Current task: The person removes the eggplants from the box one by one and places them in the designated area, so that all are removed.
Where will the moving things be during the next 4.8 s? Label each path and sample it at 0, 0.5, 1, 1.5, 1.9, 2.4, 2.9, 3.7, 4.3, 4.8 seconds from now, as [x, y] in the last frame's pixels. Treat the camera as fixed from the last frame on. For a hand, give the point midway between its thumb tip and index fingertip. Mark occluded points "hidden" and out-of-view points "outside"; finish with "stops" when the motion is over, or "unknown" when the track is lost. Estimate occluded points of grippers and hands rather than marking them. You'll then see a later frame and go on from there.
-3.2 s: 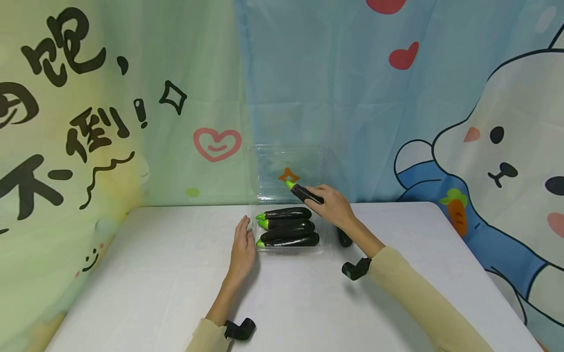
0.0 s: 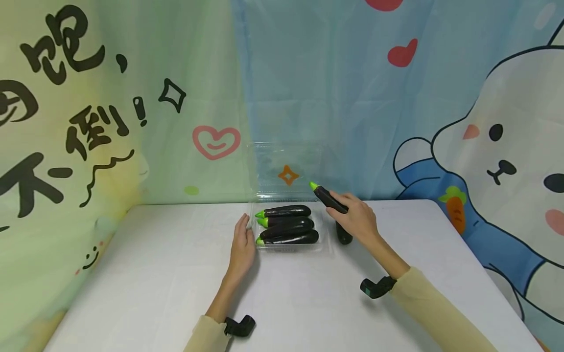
dark eggplant with green stem: [331, 200] [344, 203] [357, 206] [362, 208] [367, 208] [366, 210] [366, 209] [363, 212] [361, 218] [360, 220]
right hand: [334, 199] [348, 201] [361, 204] [366, 206] [370, 206] [371, 206] [370, 207] [366, 206] [364, 208] [362, 210]

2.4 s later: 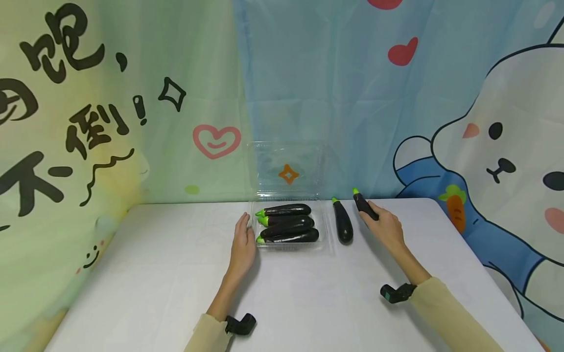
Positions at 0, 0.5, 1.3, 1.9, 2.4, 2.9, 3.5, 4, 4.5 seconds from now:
dark eggplant with green stem: [367, 208] [366, 208] [363, 211] [361, 217] [360, 218] [361, 220] [365, 220] stops
right hand: [371, 205] [370, 205] [366, 205] [364, 207] [362, 208] [365, 207] [370, 206] [366, 198] [349, 201]

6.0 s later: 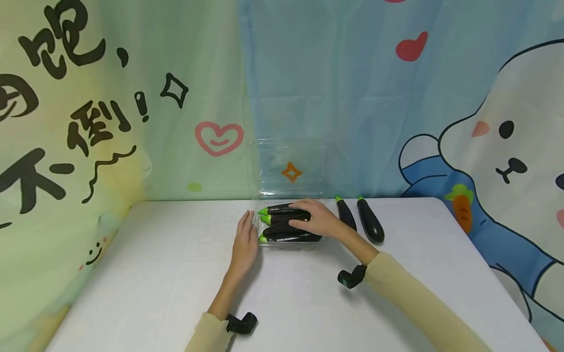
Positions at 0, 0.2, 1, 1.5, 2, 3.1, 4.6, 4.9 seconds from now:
dark eggplant with green stem: [289, 228] [289, 228] [289, 228] [285, 230] [286, 225] [296, 219] [324, 214] [334, 213]
right hand: [297, 213] [295, 215] [289, 218] [288, 219] [285, 224] [303, 215] [330, 213] [340, 210]

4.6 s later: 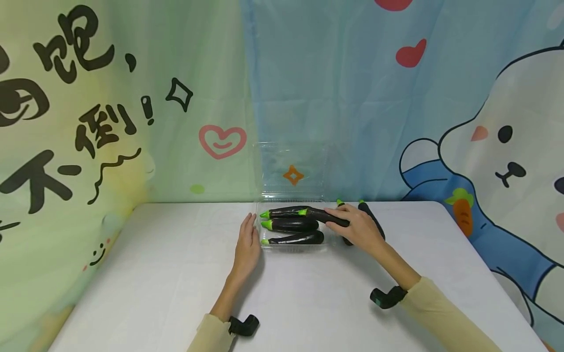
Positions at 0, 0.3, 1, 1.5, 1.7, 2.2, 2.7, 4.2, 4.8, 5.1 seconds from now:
dark eggplant with green stem: [325, 216] [335, 214] [356, 212] [377, 212] [384, 213] [393, 215] [399, 214] [404, 214] stops
right hand: [332, 216] [342, 213] [360, 211] [380, 211] [388, 213] [398, 215] [403, 213] [407, 211] stops

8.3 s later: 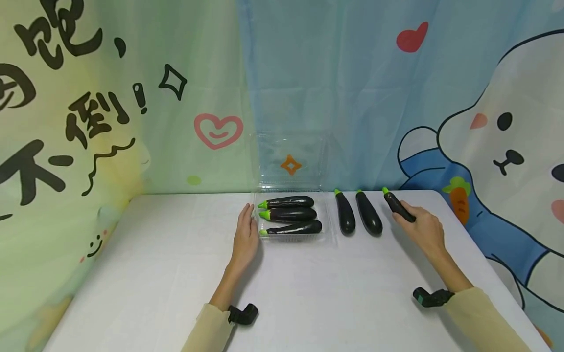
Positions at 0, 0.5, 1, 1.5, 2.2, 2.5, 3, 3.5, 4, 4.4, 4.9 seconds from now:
dark eggplant with green stem: [399, 207] [400, 205] [398, 205] [397, 205] [395, 204] [394, 206] [391, 209] [388, 211] [389, 211] [394, 212] [394, 212]
right hand: [402, 208] [402, 205] [400, 203] [399, 202] [396, 201] [398, 199] [396, 199] [390, 202] [394, 200] [397, 192] [344, 204]

